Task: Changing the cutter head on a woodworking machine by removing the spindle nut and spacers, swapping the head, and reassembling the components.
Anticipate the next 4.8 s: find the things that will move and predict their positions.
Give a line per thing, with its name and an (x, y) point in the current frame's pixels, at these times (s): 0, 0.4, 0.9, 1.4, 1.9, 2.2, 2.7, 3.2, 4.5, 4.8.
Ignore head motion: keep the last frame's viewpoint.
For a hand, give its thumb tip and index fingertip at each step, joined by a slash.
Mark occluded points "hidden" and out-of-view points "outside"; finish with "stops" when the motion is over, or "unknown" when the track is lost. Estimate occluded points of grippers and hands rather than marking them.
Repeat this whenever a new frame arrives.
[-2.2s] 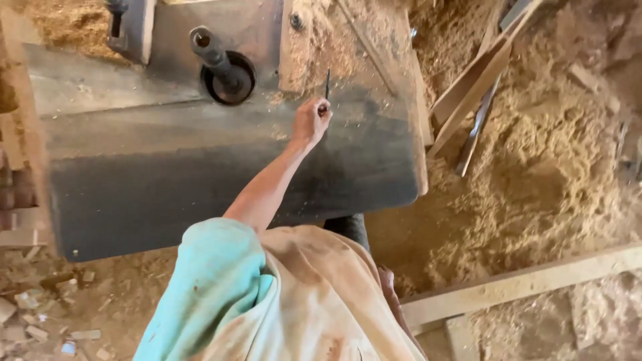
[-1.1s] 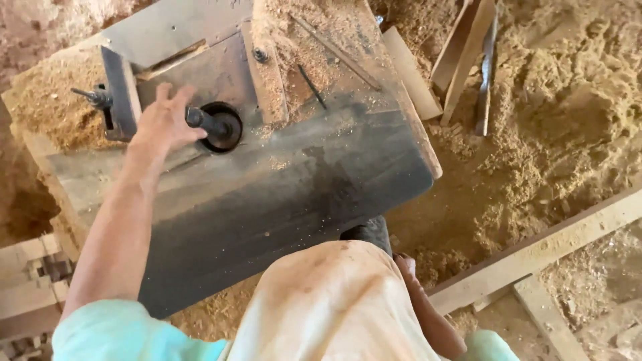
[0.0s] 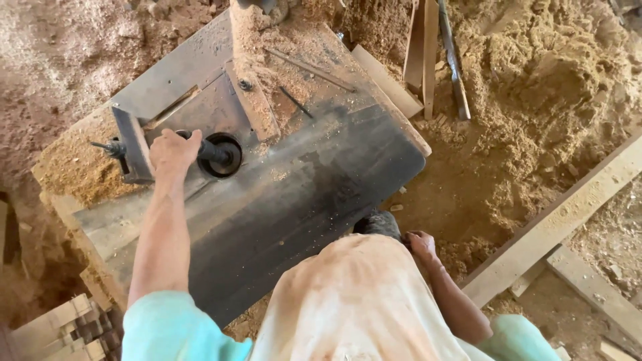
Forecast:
hex spindle nut: (185, 137) (190, 139) (190, 137) (185, 139) (180, 155) (187, 216) (198, 237) stops
wide dark spacer sleeve: (206, 149) (206, 149) (206, 149) (206, 149) (206, 149) (206, 149) (206, 149) (209, 149) (275, 212) (274, 212)
small steel spacer ring: hidden hidden hidden hidden hidden hidden hidden hidden (237, 149) (195, 134)
left hand: (201, 135)/(176, 139) (203, 152)/(193, 133) (209, 149)/(179, 124) (209, 136)/(177, 139) (179, 135)/(182, 148) (200, 213)/(183, 212) (235, 173)/(206, 164) (237, 159)/(222, 154) (239, 159)/(226, 154) (197, 144)/(176, 141)
right hand: (407, 230)/(410, 230) (406, 234)/(410, 234) (403, 230)/(407, 228) (396, 222)/(398, 223) (398, 226)/(397, 229) (411, 237)/(410, 234) (256, 167)/(256, 154) (199, 164)/(187, 147) (271, 221)/(258, 207) (267, 222)/(256, 207)

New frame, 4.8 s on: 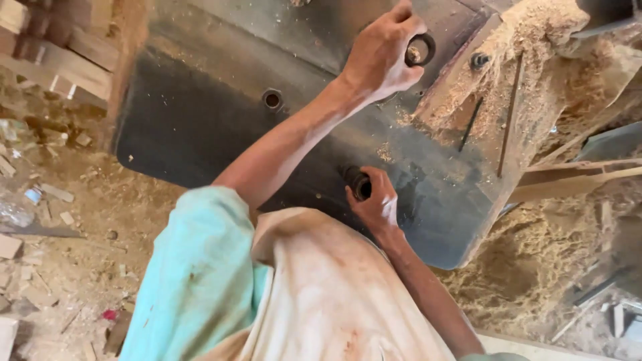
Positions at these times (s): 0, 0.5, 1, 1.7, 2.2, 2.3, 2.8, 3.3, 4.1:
wide dark spacer sleeve: (362, 187) (401, 194) (408, 205) stops
small steel spacer ring: hidden (359, 179) (359, 179) (359, 179) (358, 176) (376, 177) (438, 83) hidden hidden
small steel spacer ring: hidden hidden (342, 162) (311, 126) stops
small steel spacer ring: (419, 49) (306, 153) stops
left hand: (412, 64)/(410, 36) (310, 170)/(312, 140) (341, 174)/(347, 156) (313, 139)/(323, 120) (336, 173)/(352, 160) (354, 171)/(366, 158) (405, 72)/(420, 46) (418, 196)/(428, 181) (311, 319)/(317, 322)
right hand: (349, 186)/(361, 169) (384, 194)/(407, 182) (418, 216)/(447, 214) (441, 235)/(455, 237) (439, 236)/(454, 238) (439, 235)/(454, 238) (441, 237)/(455, 239) (434, 235)/(452, 237) (333, 284)/(332, 266)

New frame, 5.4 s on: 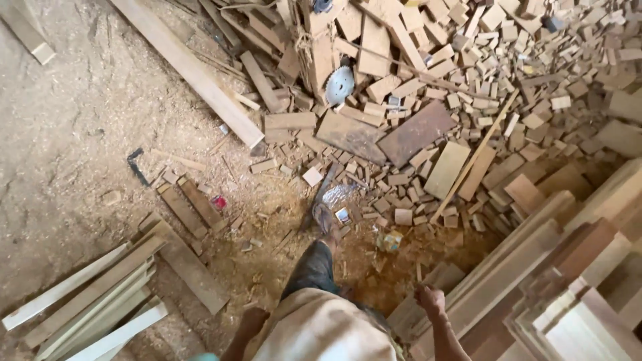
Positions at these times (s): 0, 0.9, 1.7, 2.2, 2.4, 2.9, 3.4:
dark winged cutter head: hidden outside outside outside (368, 39) (273, 202) outside
left hand: (275, 313)/(271, 314) (324, 168)/(325, 172) (352, 157)/(350, 163) (354, 156)/(352, 164) (339, 132)/(334, 144) (266, 215)/(263, 220) outside
right hand: (417, 283)/(415, 286) outside outside outside (348, 28)/(346, 42) (258, 212)/(269, 229) outside

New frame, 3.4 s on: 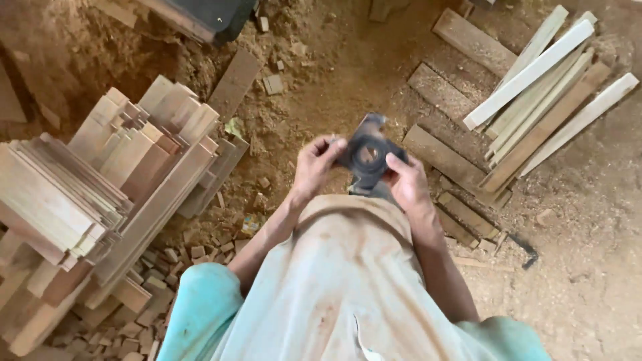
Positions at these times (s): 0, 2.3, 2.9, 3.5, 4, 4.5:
dark winged cutter head: (369, 155) outside outside stops
left hand: (346, 150)/(338, 150) outside outside outside outside outside
right hand: (386, 160)/(383, 158) outside outside outside outside outside

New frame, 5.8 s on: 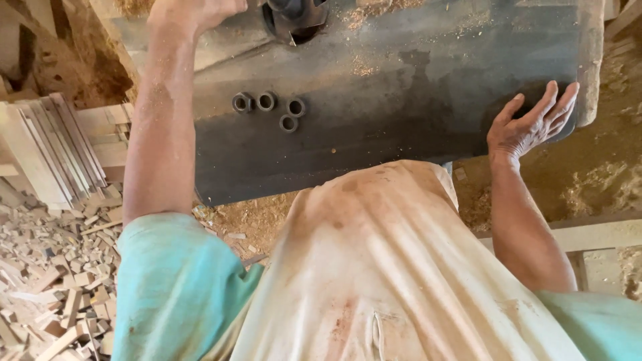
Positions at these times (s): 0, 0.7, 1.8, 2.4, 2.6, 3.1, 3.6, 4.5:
small steel spacer ring: (266, 101) hidden (238, 70) outside outside outside hidden hidden
small steel spacer ring: (296, 107) (274, 58) hidden hidden hidden hidden hidden hidden
left hand: (249, 19)/(235, 20) (287, 64)/(268, 39) (251, 75)/(232, 52) (300, 7)/outside (349, 14)/outside (382, 152)/(376, 150) (340, 192)/(333, 189) (281, 284)/(288, 282)
right hand: (528, 94)/(554, 81) (532, 92)/(558, 80) (531, 92)/(557, 79) (534, 93)/(561, 81) (530, 90)/(561, 75) (523, 93)/(555, 79) (408, 105)/(405, 78) (218, 231)/(224, 220)

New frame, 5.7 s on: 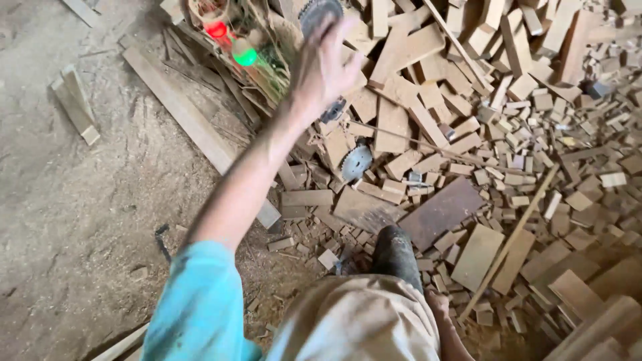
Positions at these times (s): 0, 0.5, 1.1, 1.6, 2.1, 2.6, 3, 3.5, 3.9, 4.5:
thick steel spacer collar: hidden hidden outside (354, 135) (342, 236) outside outside outside outside outside
right hand: (420, 293)/(422, 292) (430, 207)/(428, 209) (419, 167)/(421, 168) (420, 158)/(423, 161) (385, 158)/(380, 162) (296, 308)/(292, 303) (246, 351)/(250, 340) outside outside outside

